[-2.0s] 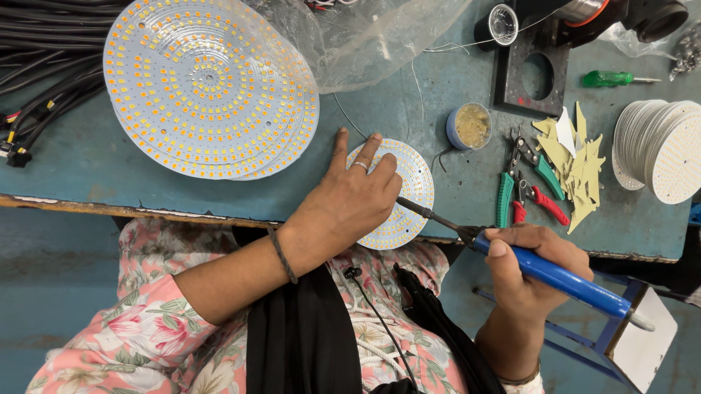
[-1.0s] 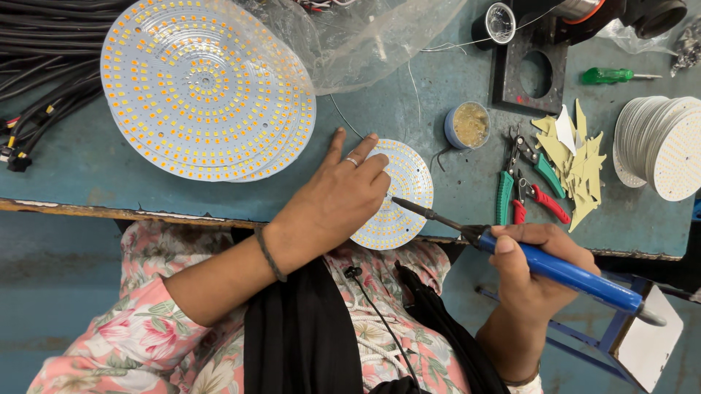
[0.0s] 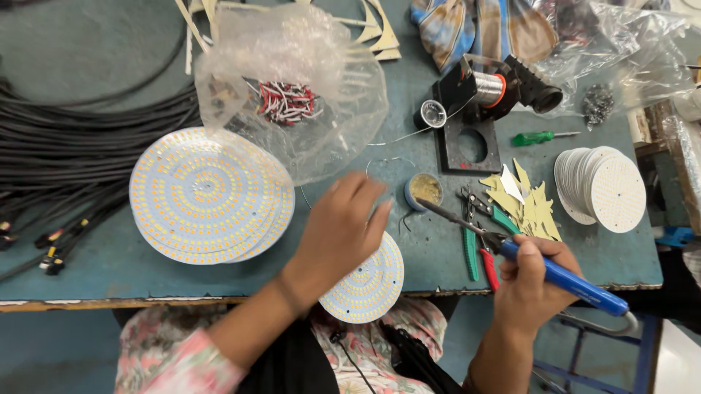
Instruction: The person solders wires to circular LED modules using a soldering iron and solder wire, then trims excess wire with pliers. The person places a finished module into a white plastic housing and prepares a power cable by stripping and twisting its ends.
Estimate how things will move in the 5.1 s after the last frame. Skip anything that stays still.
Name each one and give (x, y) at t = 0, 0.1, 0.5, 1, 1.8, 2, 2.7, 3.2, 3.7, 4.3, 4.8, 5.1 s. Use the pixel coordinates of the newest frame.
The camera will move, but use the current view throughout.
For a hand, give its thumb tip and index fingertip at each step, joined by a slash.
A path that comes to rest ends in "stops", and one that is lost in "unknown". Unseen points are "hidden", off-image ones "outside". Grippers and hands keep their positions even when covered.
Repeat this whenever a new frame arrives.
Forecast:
blue soldering iron: (526, 257) (531, 260) (531, 271) (497, 266) (496, 266) (497, 266) (498, 266) (520, 297) (513, 306) (528, 281) (501, 278) (493, 272)
length of thin solder wire: (369, 166) (371, 148) (369, 201) (421, 259) (422, 262) (423, 263) (422, 262) (387, 220) (359, 185) (367, 205) (405, 251) (421, 266)
left hand: (385, 209)/(380, 195) (397, 171)/(388, 163) (411, 149)/(405, 143) (425, 238)/(420, 232) (431, 239)/(423, 234) (433, 240)/(423, 235) (432, 240)/(423, 235) (361, 164)/(361, 125) (365, 269)/(360, 261) (375, 148)/(371, 148) (399, 251)/(397, 243) (410, 276)/(414, 262)
right hand: (530, 243)/(527, 245) (538, 246)/(534, 248) (550, 266)/(534, 263) (513, 257)/(501, 262) (511, 257)/(499, 263) (511, 258)/(499, 261) (515, 258)/(503, 264) (550, 301)/(532, 301) (525, 298)/(523, 302) (555, 280)/(539, 282) (524, 271)/(509, 267) (513, 264)/(500, 265)

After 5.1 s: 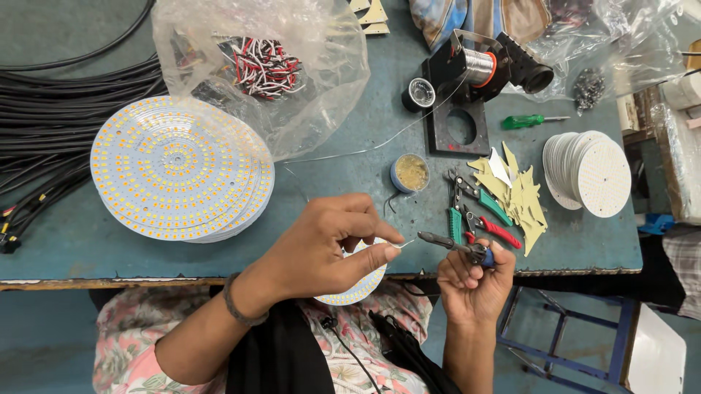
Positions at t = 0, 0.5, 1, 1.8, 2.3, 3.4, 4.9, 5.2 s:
blue soldering iron: (478, 254) (476, 254) (477, 258) (477, 256) (475, 267) (383, 291) (397, 285) (570, 228)
length of thin solder wire: (403, 244) (407, 238) (411, 241) (413, 239) (370, 106) (351, 188) stops
left hand: (392, 255)/(397, 240) (400, 250)/(393, 251) (404, 253)/(396, 252) (407, 251)/(399, 250) (348, 91)/(347, 56) (347, 262)/(338, 262) (341, 264)/(335, 261) (332, 265)/(329, 257)
right hand: (497, 246)/(484, 247) (495, 243)/(483, 251) (495, 244)/(482, 250) (495, 243)/(483, 249) (524, 265)/(506, 265) (458, 290)/(468, 292) (470, 286)/(487, 287) (625, 218)/(624, 228)

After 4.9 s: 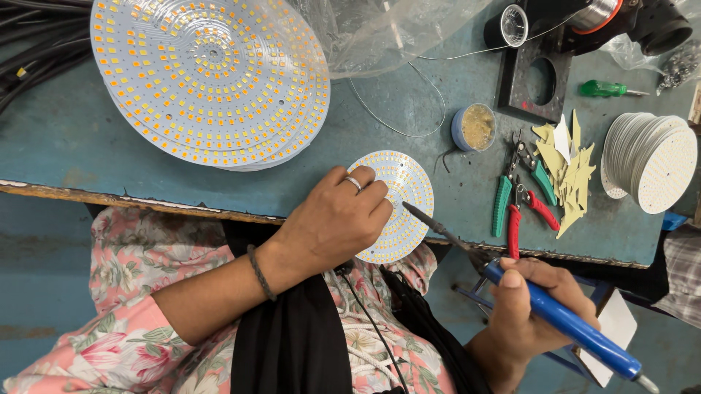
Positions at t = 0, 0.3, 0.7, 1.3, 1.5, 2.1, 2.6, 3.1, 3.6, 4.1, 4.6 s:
blue soldering iron: (520, 290) (700, 248) outside (700, 83) stops
red-handled cutting pliers: (525, 208) (525, 208) (525, 208) (525, 208) (525, 208) (525, 223) (513, 236) (432, 221) (428, 221) stops
left hand: (374, 218)/(368, 214) (364, 218)/(362, 209) (356, 213)/(360, 203) (355, 214)/(360, 206) (355, 210)/(364, 199) (357, 207)/(363, 198) (363, 206)/(366, 199) (373, 209)/(372, 198) stops
right hand: (515, 269)/(526, 271) outside/(689, 237) outside (500, 231)/(545, 197) (480, 234)/(521, 200) (495, 235)/(529, 217) (488, 241)/(514, 209) (437, 232)/(419, 197) (446, 228)/(415, 200) stops

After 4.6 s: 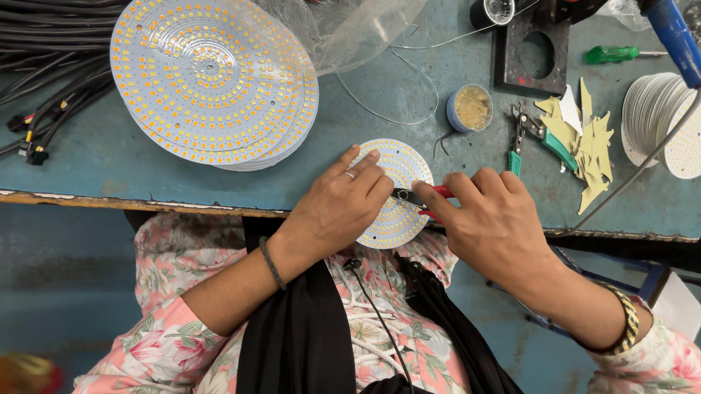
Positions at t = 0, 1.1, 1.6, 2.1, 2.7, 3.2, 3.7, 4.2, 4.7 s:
round LED module: (384, 194) (384, 194) (371, 162) (370, 155) stops
round LED module: (208, 68) (208, 68) (208, 68) (237, 120) (383, 185) (394, 207) (400, 219) (397, 218) (393, 221)
red-handled cutting pliers: (428, 200) (501, 168) stops
left hand: (380, 195)/(379, 186) (358, 184)/(358, 173) (232, 165)/(223, 168) (144, 170)/(136, 168) (338, 209)/(342, 197) (339, 208)/(331, 205) (374, 226)/(370, 226) (372, 222)/(368, 222) (379, 206)/(376, 207)
right hand: (451, 208)/(416, 183) (458, 194)/(487, 167) (358, 225)/(356, 192) (279, 190)/(255, 171) (413, 218)/(405, 213) (428, 204)/(441, 203) (433, 197)/(446, 198) (430, 198)/(442, 200) (431, 217)/(441, 215)

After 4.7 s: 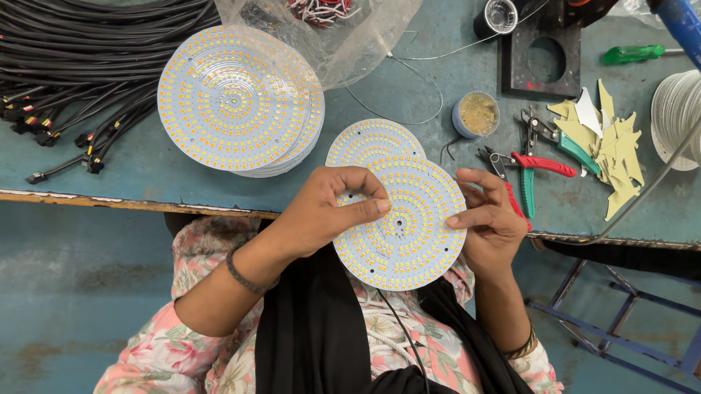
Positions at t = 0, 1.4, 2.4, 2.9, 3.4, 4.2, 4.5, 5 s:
round LED module: (399, 223) (379, 181) stops
small blue flux tin: (476, 115) (476, 115) (436, 190) (440, 192) (442, 189) (440, 188) (443, 187) (465, 134)
left hand: (385, 208)/(383, 210) (379, 189)/(377, 183) (405, 200)/(406, 190) (406, 212)/(412, 200) (399, 212)/(399, 205) (389, 196)/(385, 190) (385, 196)/(381, 190) (373, 188)/(372, 182)
right hand: (441, 222)/(451, 219) (441, 184)/(455, 166) (414, 212)/(467, 162) (412, 211)/(488, 181) (418, 205)/(491, 168) (415, 217)/(501, 145) (417, 215)/(507, 144) (441, 157)/(512, 87)

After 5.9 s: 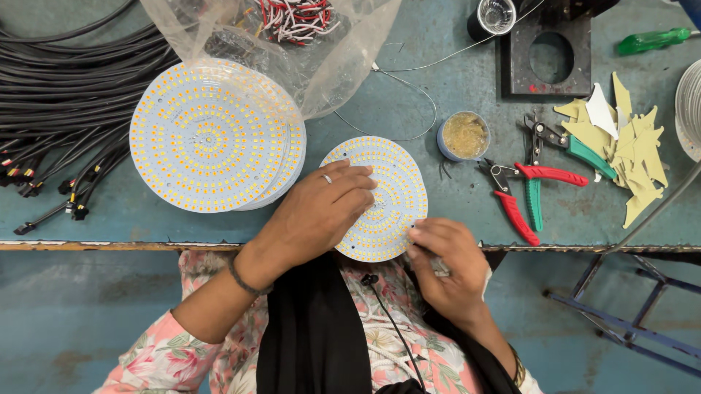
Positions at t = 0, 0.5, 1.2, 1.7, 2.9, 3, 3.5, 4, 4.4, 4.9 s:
blue soldering iron: (693, 9) (693, 9) (693, 9) outside (618, 287) (609, 304) (602, 304) stops
left hand: (362, 207)/(367, 198) (363, 212)/(368, 201) (363, 214)/(366, 204) (380, 199)/(378, 190) (434, 228)/(432, 226) (432, 230)/(430, 226) (430, 228)/(432, 224) stops
right hand: (411, 245)/(418, 232) (402, 242)/(406, 234) (654, 124)/(692, 99) (672, 1)/outside (642, 302)/(653, 287) (635, 316)/(651, 306) (620, 311)/(655, 309) (621, 312)/(658, 311) (612, 306)/(645, 305) (621, 305)/(657, 306)

